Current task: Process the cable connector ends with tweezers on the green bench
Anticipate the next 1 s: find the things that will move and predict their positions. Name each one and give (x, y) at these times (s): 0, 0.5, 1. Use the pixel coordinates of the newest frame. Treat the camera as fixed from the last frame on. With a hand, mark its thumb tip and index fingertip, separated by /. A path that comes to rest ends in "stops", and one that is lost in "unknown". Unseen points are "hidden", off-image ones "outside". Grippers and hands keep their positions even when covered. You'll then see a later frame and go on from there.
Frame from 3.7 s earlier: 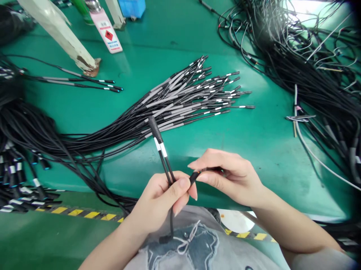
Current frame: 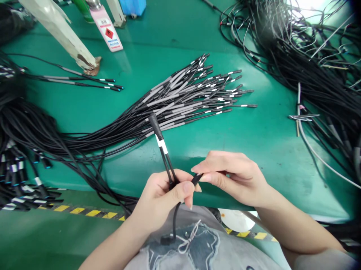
black metal-tipped tweezers: (221, 173) (223, 174) (215, 167)
left hand: (193, 183)/(195, 190) (193, 181)/(197, 192) (194, 183)/(188, 185)

